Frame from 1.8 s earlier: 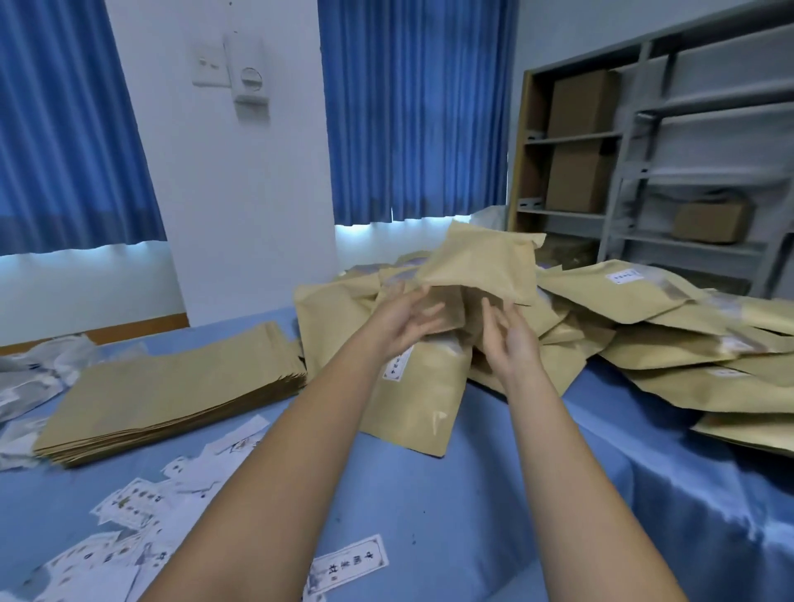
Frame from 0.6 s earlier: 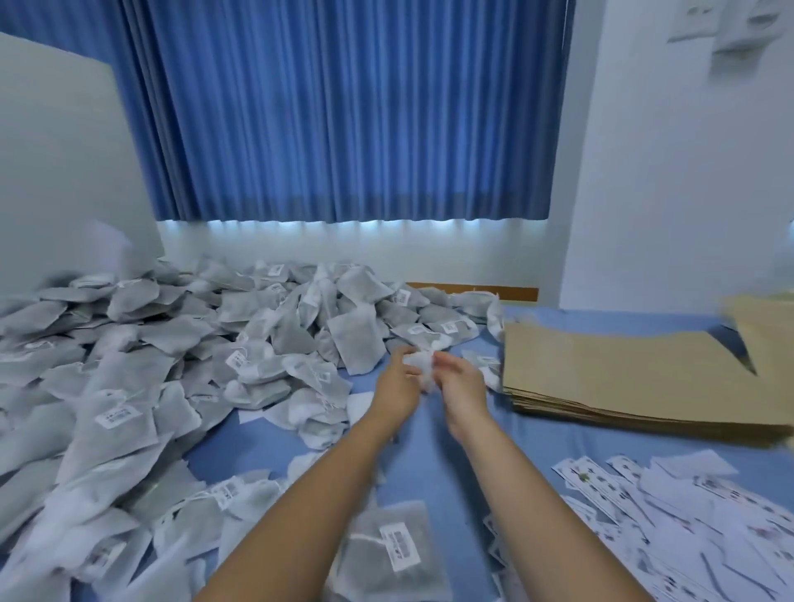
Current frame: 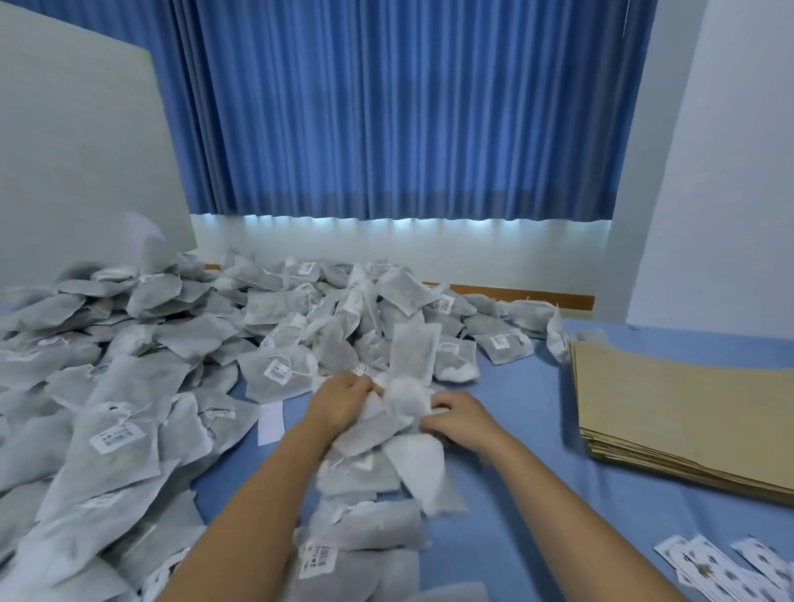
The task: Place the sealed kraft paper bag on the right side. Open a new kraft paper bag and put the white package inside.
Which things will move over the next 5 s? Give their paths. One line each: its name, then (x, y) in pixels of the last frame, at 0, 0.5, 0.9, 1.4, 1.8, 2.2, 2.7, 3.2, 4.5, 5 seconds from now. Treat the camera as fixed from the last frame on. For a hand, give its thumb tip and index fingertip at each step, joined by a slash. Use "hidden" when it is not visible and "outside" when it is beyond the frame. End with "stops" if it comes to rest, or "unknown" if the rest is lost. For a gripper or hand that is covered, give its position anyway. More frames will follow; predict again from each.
kraft paper bag with window: (689, 412) (689, 412) (689, 412) (689, 412) (759, 420) (731, 423) (687, 437) (717, 456) (680, 431) (686, 418)
bunch of white sachets: (387, 410) (388, 467) (388, 467) (388, 467) hidden hidden hidden hidden hidden hidden
bunch of white sachets: (366, 329) (381, 328) (380, 333) (416, 371) (393, 371) (412, 370) stops
left hand: (369, 376)/(382, 397) (348, 312)/(340, 294) (360, 323)/(355, 341) (382, 379)/(377, 390) (457, 366)/(432, 334) (669, 477)/(675, 422) (585, 456)/(633, 452) outside (724, 535)/(725, 532) (691, 511)/(752, 495)
right hand: (424, 423)/(432, 424) (417, 329)/(440, 303) (394, 349)/(396, 340) (431, 401)/(433, 376) (631, 409)/(621, 414) (732, 477)/(723, 477) outside outside/(772, 545) (770, 600)/(731, 555) outside

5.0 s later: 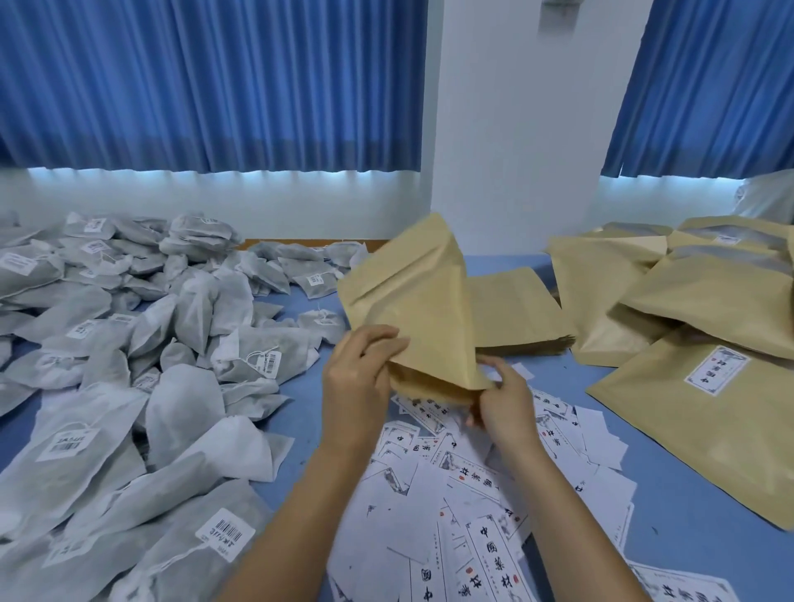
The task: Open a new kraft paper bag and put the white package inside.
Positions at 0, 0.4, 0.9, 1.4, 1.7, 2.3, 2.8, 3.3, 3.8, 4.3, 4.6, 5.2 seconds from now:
kraft paper bag with window: (416, 310) (445, 321) (456, 326) (460, 327) (458, 319) (446, 309) (431, 318) (453, 320) (453, 322) (452, 313) (431, 316) (449, 329)
handful of white sachets: (189, 416) (189, 416) (322, 378) (317, 323) (415, 384) (453, 346) (457, 335) (460, 325) (460, 330) hidden hidden hidden
handful of white sachets: (263, 355) (263, 355) (263, 355) (263, 355) (263, 355) (263, 355) (263, 355) (311, 339) (329, 366) (483, 366) (471, 355) (451, 337)
left hand: (377, 360)/(404, 341) (353, 340)/(309, 306) (338, 385)/(322, 363) (316, 316)/(320, 306) (420, 379)/(417, 349) (430, 312)/(442, 317) (457, 335)/(453, 325) (344, 363)/(303, 322) (344, 378)/(322, 349) (471, 393)/(490, 342) (441, 353)/(436, 360) (396, 420)/(378, 435)
right hand: (484, 395)/(465, 364) (491, 393)/(485, 378) (485, 387)/(478, 374) (481, 370)/(467, 369) (460, 371)/(450, 365) (448, 383)/(439, 372) (463, 374)/(451, 356) (477, 365)/(467, 357) (476, 374)/(464, 366) (461, 362)/(458, 369) (451, 383)/(444, 345) (469, 383)/(464, 366)

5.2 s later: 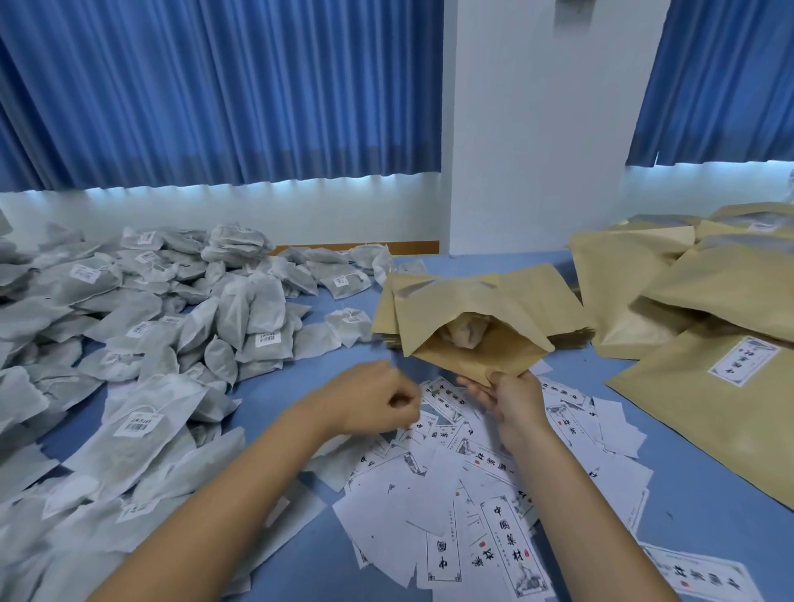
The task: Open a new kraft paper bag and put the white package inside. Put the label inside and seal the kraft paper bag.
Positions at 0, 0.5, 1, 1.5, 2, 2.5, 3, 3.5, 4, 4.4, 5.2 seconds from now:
kraft paper bag with window: (464, 323) (463, 322) (463, 321) (460, 317) (460, 323) (445, 327) (436, 327) (436, 328) (444, 331) (449, 333) (462, 327)
white paper label: (397, 490) (407, 498) (479, 354) hidden hidden hidden hidden hidden hidden hidden hidden
left hand: (413, 407)/(397, 419) (464, 483)/(423, 446) (450, 370)/(463, 362) (459, 345)/(468, 338) (460, 369)/(471, 359) (441, 352)/(450, 360) (428, 359)/(431, 365) (428, 359)/(433, 363) (435, 362)/(440, 366) (442, 369)/(450, 372) (431, 361)/(431, 368)
right hand: (484, 374)/(480, 358) (481, 373)/(470, 366) (479, 383)/(474, 365) (473, 379)/(474, 362) (475, 348)/(464, 354) (483, 359)/(475, 358) (505, 360)/(508, 377) (489, 357)/(495, 374) (474, 366)/(480, 366) (466, 370)/(476, 366) (482, 364)/(487, 366)

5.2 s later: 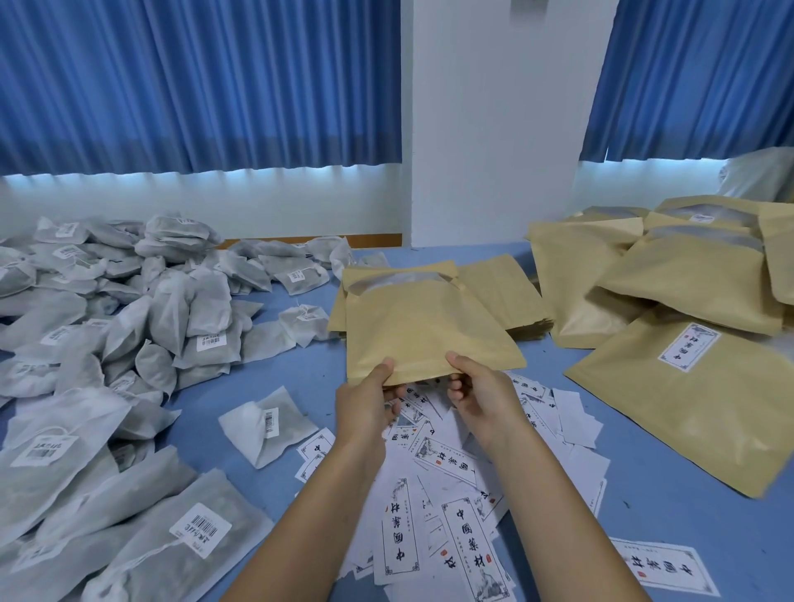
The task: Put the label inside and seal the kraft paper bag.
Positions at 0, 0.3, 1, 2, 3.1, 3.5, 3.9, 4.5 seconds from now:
kraft paper bag with window: (419, 324) (430, 325) (438, 325) (427, 327) (694, 288) outside outside hidden
left hand: (389, 360)/(390, 367) (385, 360)/(396, 378) (395, 362)/(404, 391) (389, 363)/(395, 390) (598, 326)/(593, 313) outside outside (614, 291)/(590, 274)
right hand: (442, 361)/(447, 363) (438, 351)/(441, 357) (427, 368)/(434, 372) (472, 357)/(474, 360) (744, 382)/(743, 371) outside unknown

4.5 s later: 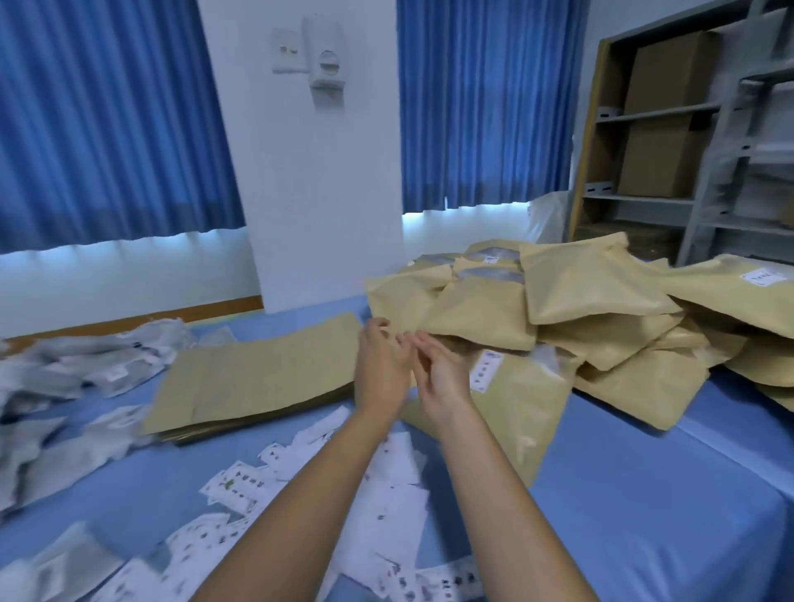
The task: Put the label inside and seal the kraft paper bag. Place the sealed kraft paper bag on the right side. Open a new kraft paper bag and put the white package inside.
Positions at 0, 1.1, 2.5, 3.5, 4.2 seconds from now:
kraft paper bag with window: (258, 371) (156, 429) (107, 451) (160, 448) (196, 418)
handful of white sachets: (60, 568) (60, 568) (60, 568) (60, 568) (121, 514)
left hand: (405, 340)/(388, 327) (228, 466)/(231, 434) (158, 464)/(141, 450) outside (145, 532)/(112, 495)
right hand: (418, 341)/(409, 338) (236, 447)/(218, 441) (219, 484)/(212, 492) (280, 470)/(264, 453) (274, 442)/(266, 434)

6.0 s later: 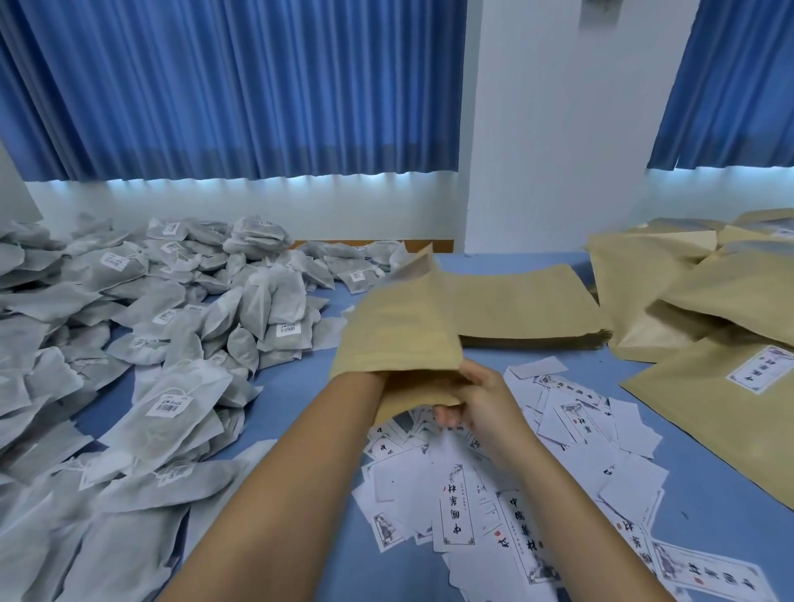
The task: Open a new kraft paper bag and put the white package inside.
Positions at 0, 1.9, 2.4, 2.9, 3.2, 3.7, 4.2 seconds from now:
kraft paper bag with window: (403, 333) hidden (489, 326) (463, 316) (437, 322) (472, 327) (467, 323)
handful of white sachets: (167, 412) (503, 397) (446, 362) (502, 377) (493, 353) (481, 319) hidden
left hand: (410, 344)/(402, 345) (492, 429)/(534, 379) (431, 399)/(449, 330) (462, 386)/(484, 350) (444, 331)/(434, 318) (453, 470)/(427, 433) (463, 364)/(471, 359)

